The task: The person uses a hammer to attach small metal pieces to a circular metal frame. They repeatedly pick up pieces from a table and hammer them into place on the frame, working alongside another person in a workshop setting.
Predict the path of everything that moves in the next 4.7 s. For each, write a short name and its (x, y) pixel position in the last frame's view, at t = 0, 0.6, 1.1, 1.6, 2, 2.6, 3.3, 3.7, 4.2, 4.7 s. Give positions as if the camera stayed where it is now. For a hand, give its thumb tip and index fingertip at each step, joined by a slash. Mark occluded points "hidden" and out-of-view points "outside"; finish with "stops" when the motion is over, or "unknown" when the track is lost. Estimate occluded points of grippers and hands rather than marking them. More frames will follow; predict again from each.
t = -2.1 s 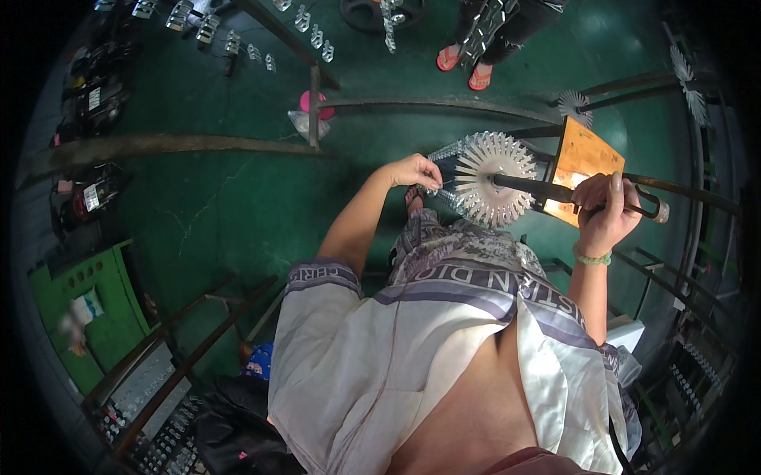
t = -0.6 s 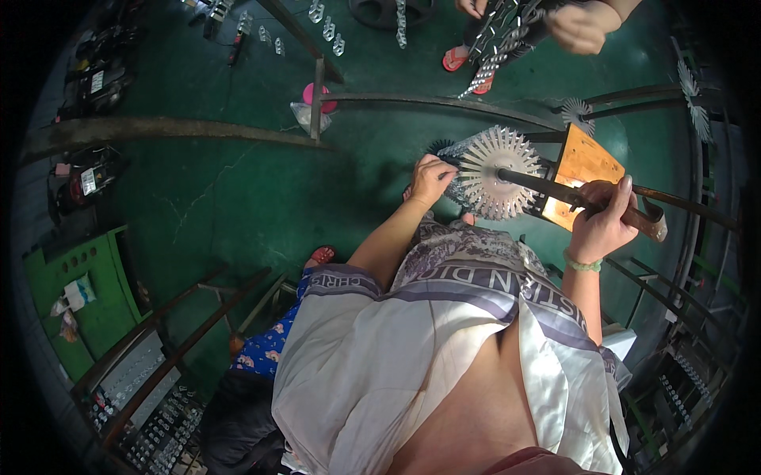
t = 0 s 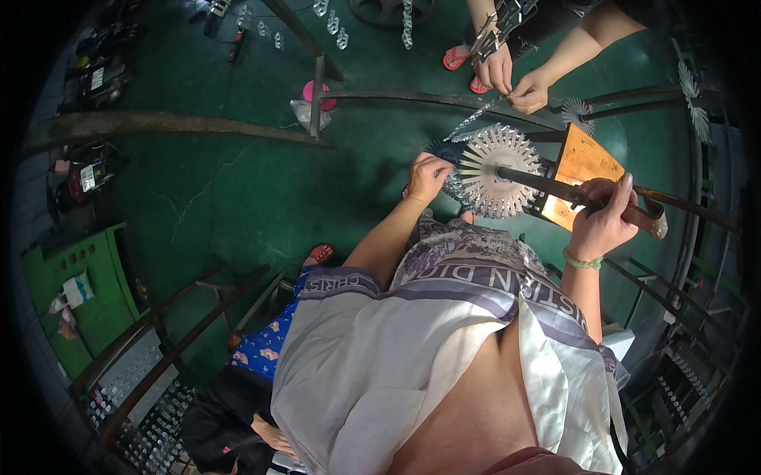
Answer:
circular spoked metal rack with hooked rod: (509, 173) (512, 175) (516, 176) (520, 178) (522, 181) (522, 179) (519, 189) (527, 196) (521, 197) (519, 197)
small metal piece: hidden (426, 158) (428, 146) (443, 129) (452, 119) (453, 107) (466, 117) hidden hidden hidden
string of metal buckles: (222, 7) (222, 7) (222, 7) (222, 7) (222, 7) (222, 7) (222, 7) (222, 7) (222, 7) outside
left hand: (449, 170)/(448, 167) (435, 155)/(435, 153) (438, 144)/(437, 141) (443, 131)/(442, 128) (452, 121)/(450, 117) (460, 111)/(456, 104) (455, 120)/(451, 112) unknown
right hand: (627, 178)/(606, 191) (623, 177)/(607, 192) (619, 177)/(602, 191) (617, 181)/(602, 196) (615, 184)/(599, 197) (612, 183)/(597, 200) (605, 185)/(593, 197) (606, 175)/(593, 191) stops

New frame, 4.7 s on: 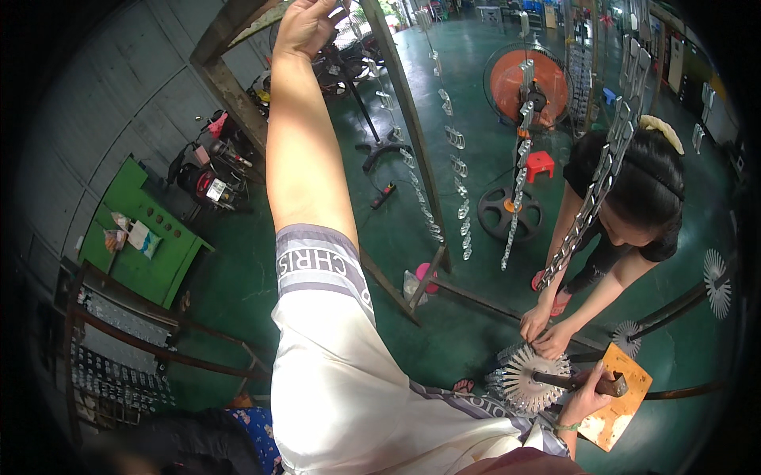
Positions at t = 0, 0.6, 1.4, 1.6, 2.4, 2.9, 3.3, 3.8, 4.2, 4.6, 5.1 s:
circular spoked metal rack with hooked rod: (541, 376) (541, 375) (543, 365) (543, 365) (540, 362) stops
string of metal buckles: (392, 119) (398, 131) (462, 328) (476, 352) (504, 365) (505, 366) (508, 369) (506, 371) (507, 367) (506, 364) hidden
left hand: outside (358, 21)/(360, 17) (470, 310)/(474, 306) (484, 337)/(488, 334) (502, 358)/(505, 355) (503, 361)/(506, 358) (505, 365)/(510, 362) (505, 364)/(510, 362) (504, 363)/(511, 357) (503, 362)/(510, 355) (496, 354)/(504, 345)

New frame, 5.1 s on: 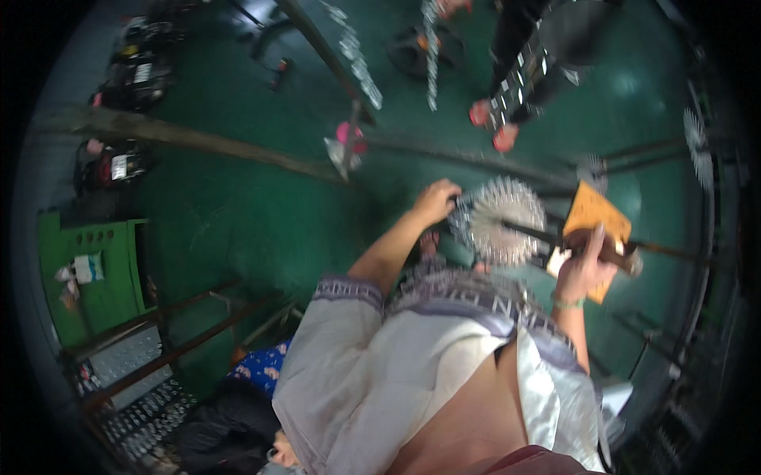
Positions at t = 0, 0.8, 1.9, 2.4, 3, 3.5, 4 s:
circular spoked metal rack with hooked rod: (510, 224) (529, 244) (535, 243) (533, 238) (528, 234) (524, 229) (519, 228)
string of metal buckles: (351, 47) (351, 47) outside (403, 3) (410, 62) (402, 137) (433, 180)
left hand: (452, 208)/(458, 196) (376, 117)/(373, 98) unknown
right hand: (600, 226)/(584, 239) (586, 216)/(579, 227) (575, 218)/(571, 230) (588, 223)/(583, 233) (595, 226)/(588, 235) (598, 226)/(588, 234) (601, 226)/(588, 237)

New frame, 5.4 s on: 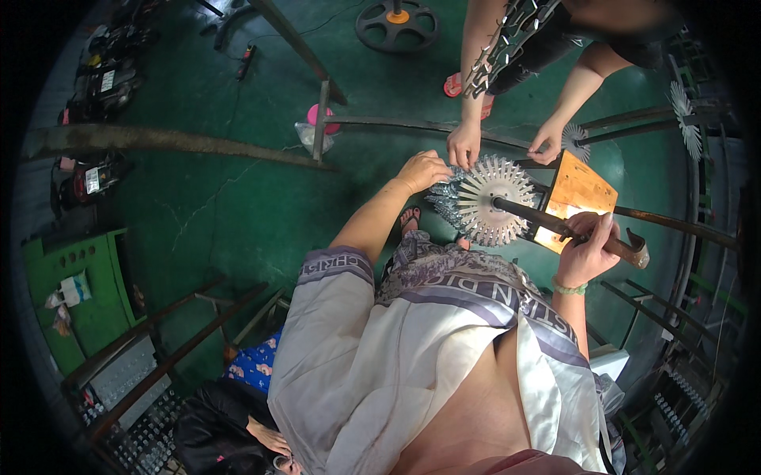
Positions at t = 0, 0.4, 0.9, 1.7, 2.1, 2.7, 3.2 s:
circular spoked metal rack with hooked rod: (504, 204) (504, 203) (504, 202) (514, 206) (517, 212) (532, 221) (538, 227)
left hand: (446, 180)/(448, 174) (447, 181)/(450, 175) (448, 182)/(451, 176) (452, 184)/(457, 175) (436, 178)/(439, 171) (443, 161)/(443, 157) unknown
right hand: (608, 214)/(590, 229) (606, 216)/(590, 229) (606, 215)/(590, 228) (601, 212)/(586, 225) (596, 210)/(583, 222) (579, 204)/(573, 218) (572, 196)/(566, 208)

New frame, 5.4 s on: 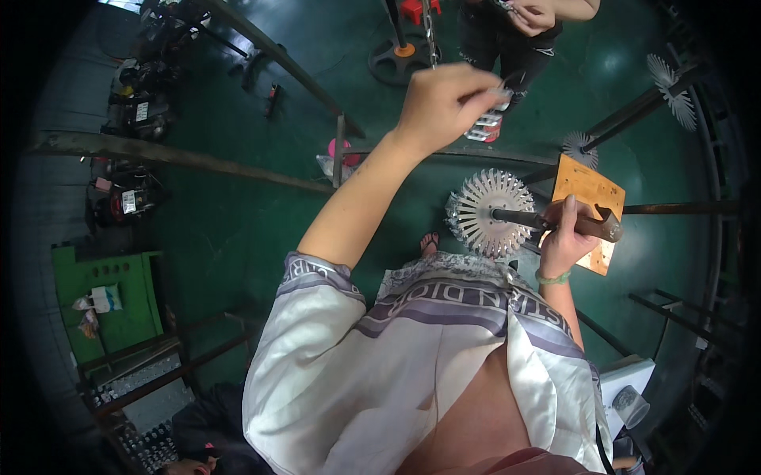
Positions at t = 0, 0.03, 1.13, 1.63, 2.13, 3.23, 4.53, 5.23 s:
circular spoked metal rack with hooked rod: (503, 215) (501, 214) (502, 213) (511, 219) (517, 221) (515, 219) (495, 204) (494, 201)
short string of metal buckles: (491, 115) (482, 124) (486, 130) (507, 79) (515, 64) (528, 46) (457, 189) (464, 195)
left hand: (496, 94)/(494, 86) (483, 109)/(484, 101) (489, 119)/(491, 108) (514, 57)/(514, 46) (521, 42)/(517, 35) (530, 29)/(526, 23) (455, 187)/(457, 183) (462, 195)/(465, 193)
right hand: (566, 197)/(561, 209) (566, 198)/(562, 209) (570, 203)/(562, 216) (566, 202)/(562, 218) (567, 204)/(563, 217) (566, 202)/(562, 214) (586, 217)/(574, 228) (588, 218)/(574, 230)

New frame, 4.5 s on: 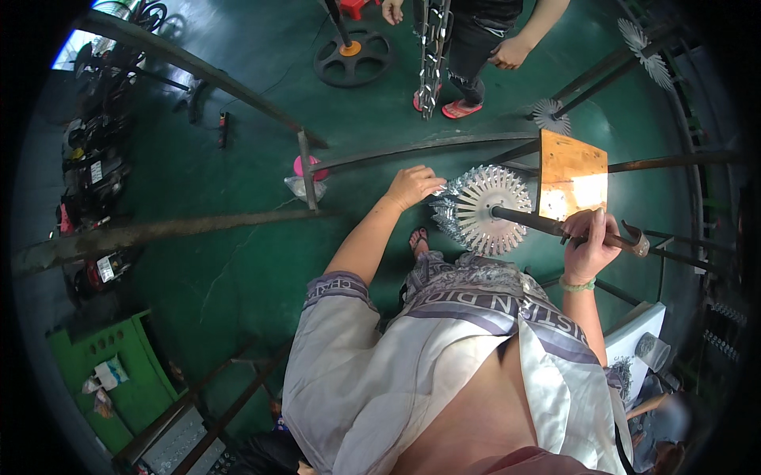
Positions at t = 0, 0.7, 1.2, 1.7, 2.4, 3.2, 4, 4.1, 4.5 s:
circular spoked metal rack with hooked rod: (502, 213) (498, 207) (498, 216) (506, 231) (540, 248) (584, 219) (436, 309) (399, 350) (290, 328)
left hand: (440, 189)/(442, 183) (448, 193)/(450, 190) (442, 195)/(444, 185) (372, 231)/(368, 227) (556, 216)/(550, 188) (604, 160)/(593, 130) (458, 212)/(428, 184) (416, 229)/(384, 203) (267, 307)/(256, 295)
right hand: (598, 212)/(587, 224) (600, 212)/(587, 225) (596, 203)/(584, 226) (598, 180)/(584, 206) unknown

